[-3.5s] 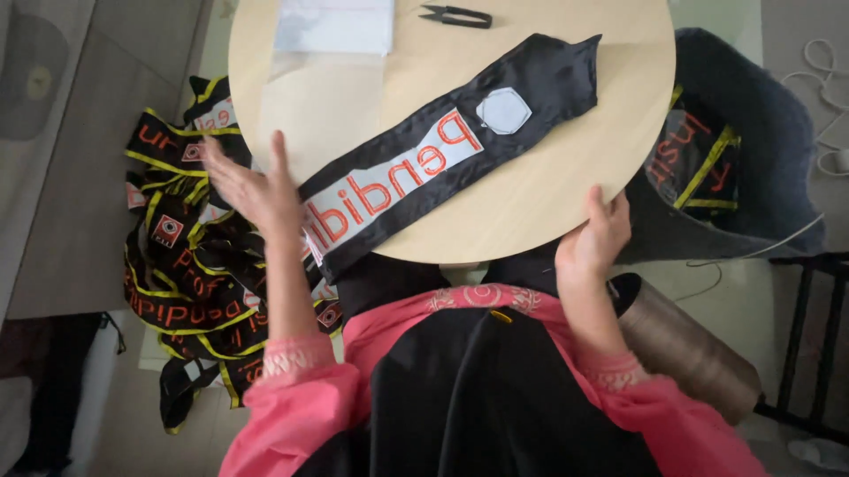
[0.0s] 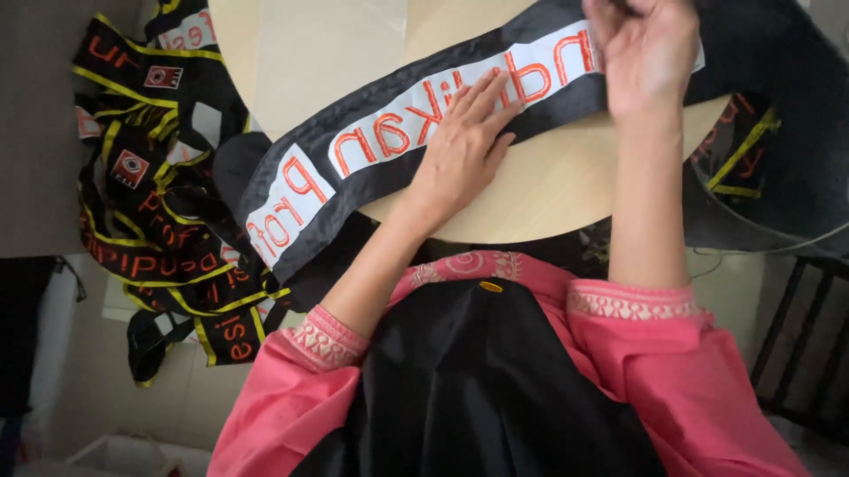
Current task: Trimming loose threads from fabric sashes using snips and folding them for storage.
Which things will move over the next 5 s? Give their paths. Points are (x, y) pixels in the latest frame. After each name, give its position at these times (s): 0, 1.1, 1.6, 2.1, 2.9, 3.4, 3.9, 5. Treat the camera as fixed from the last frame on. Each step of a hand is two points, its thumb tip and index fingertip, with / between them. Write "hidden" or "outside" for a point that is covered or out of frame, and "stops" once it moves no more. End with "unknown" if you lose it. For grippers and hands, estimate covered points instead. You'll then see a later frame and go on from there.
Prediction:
black sash with orange lettering and yellow trim: (424, 119) (441, 136) (438, 128) (483, 140) (454, 136) (485, 124) (485, 124) (511, 119)
black thread snips: (621, 7) (593, 114) (604, 96) (681, 53) (629, 95) (627, 101) (627, 98) (672, 41)
left hand: (507, 133)/(521, 102) (536, 75)/(546, 84) (536, 82)/(558, 70) (456, 183)/(448, 142) (556, 81)/(548, 89) (509, 30)/(517, 23) (519, 64)/(511, 68) (535, 213)/(514, 147)
right hand: (627, 5)/outside (576, 116)/(586, 94) (586, 87)/(590, 69) (659, 42)/(669, 22) (611, 97)/(612, 72) (610, 106)/(615, 82) (614, 101)/(620, 77) (649, 30)/(644, 14)

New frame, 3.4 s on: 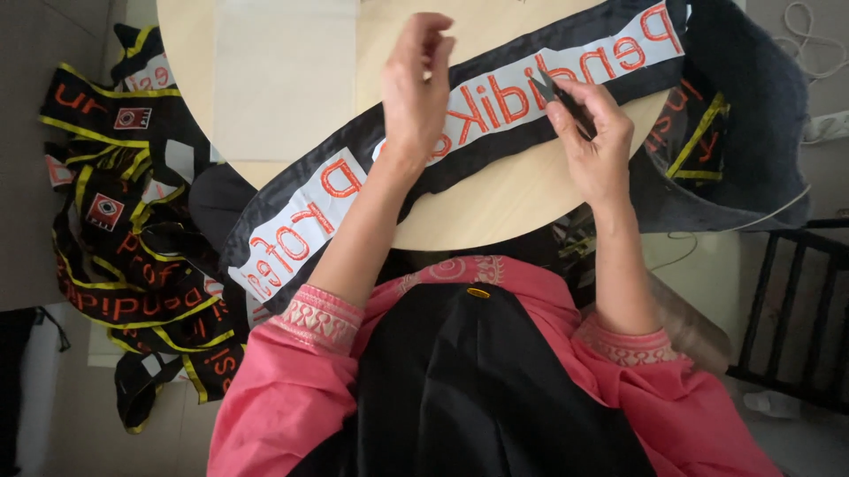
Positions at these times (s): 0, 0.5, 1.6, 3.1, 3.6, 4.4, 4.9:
black sash with orange lettering and yellow trim: (438, 133) (438, 133) (462, 127) (489, 114) stops
black thread snips: (564, 101) (565, 98) (600, 41) (530, 101) (505, 127) (513, 117) (509, 139)
left hand: (447, 44)/(453, 38) (464, 76)/(457, 79) (497, 215)/(469, 154) (470, 116)/(468, 127) stops
right hand: (551, 106)/(553, 84) (555, 102)/(557, 78) (577, 33)/(572, 18) (516, 110)/(514, 82) (500, 138)/(502, 109) (508, 123)/(510, 102) (503, 148)/(501, 121)

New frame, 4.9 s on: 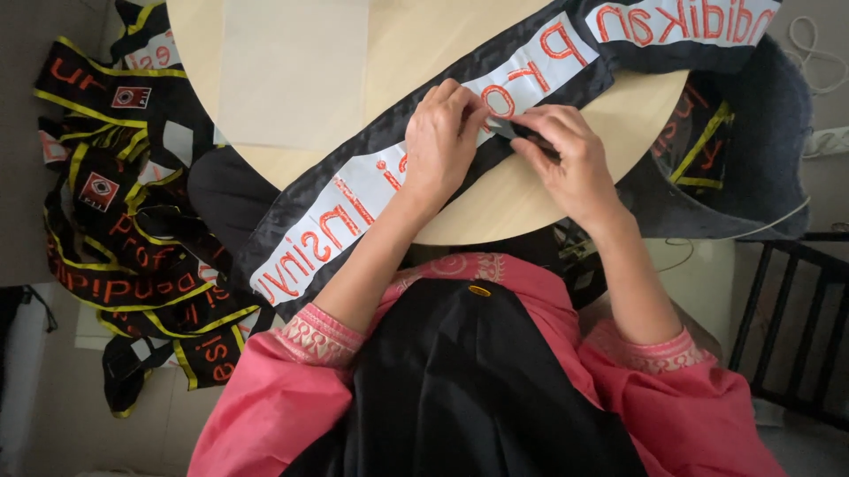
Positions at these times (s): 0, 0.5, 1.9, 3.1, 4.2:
black sash with orange lettering and yellow trim: (499, 103) (498, 101) (519, 89) (472, 129) (529, 90)
black thread snips: (520, 134) (524, 116) (569, 79) (517, 91) (591, 35)
left hand: (483, 107)/(476, 119) (493, 102)/(491, 111) (508, 44)/(520, 54) (480, 228)/(446, 163) (524, 181)/(500, 119)
right hand: (513, 143)/(513, 116) (519, 116)/(519, 100) (557, 80)/(561, 64) (505, 87)/(501, 68) (564, 20)/(567, 33)

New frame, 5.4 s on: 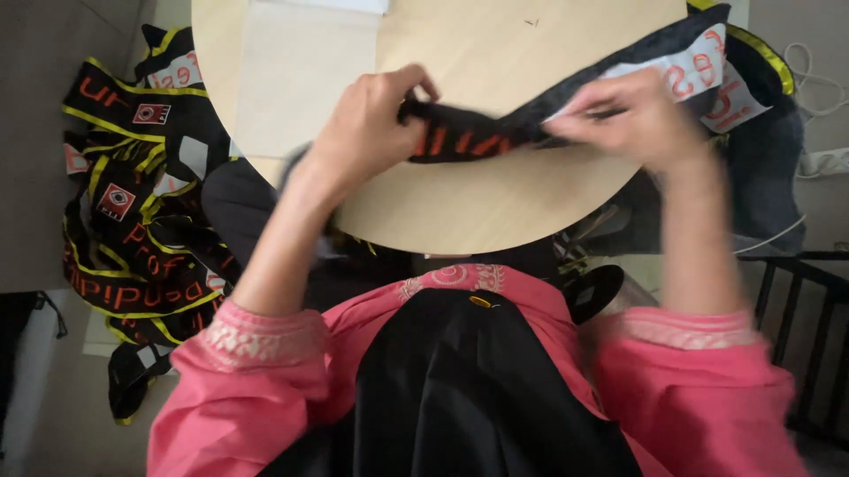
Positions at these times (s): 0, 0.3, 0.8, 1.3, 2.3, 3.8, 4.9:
black sash with orange lettering and yellow trim: (584, 99) (567, 107) (563, 162) (561, 184) (536, 170) (527, 160) (528, 164)
black thread snips: (593, 114) (579, 138) (627, 148) (608, 56) (513, 29) (503, 71) (511, 72)
left hand: (402, 123)/(431, 103) (414, 132)/(444, 131) (356, 105)/(374, 99) (392, 59)/(401, 57) (458, 68)/(445, 51) (438, 31)/(442, 35) (461, 51)/(445, 37)
right hand: (555, 132)/(562, 120) (567, 174)/(580, 133) (611, 186)/(600, 167) (550, 79)/(557, 94) (515, 41)/(498, 37) (489, 67)/(496, 49) (493, 67)/(499, 49)

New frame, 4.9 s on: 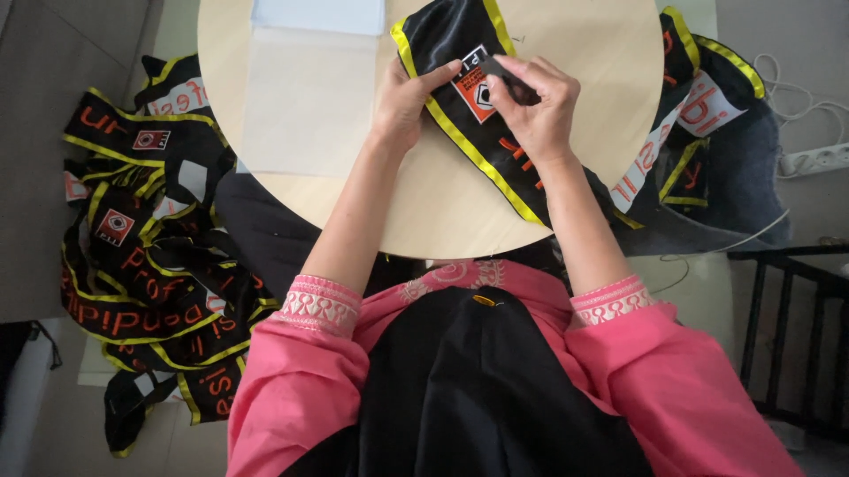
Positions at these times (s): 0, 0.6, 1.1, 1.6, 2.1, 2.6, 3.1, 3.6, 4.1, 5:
right hand: (490, 75)/(495, 59) (485, 79)/(488, 62) (484, 78)/(489, 61) (486, 79)/(490, 61) (485, 77)/(489, 59) (484, 78)/(486, 67) (478, 85)/(492, 82) stops

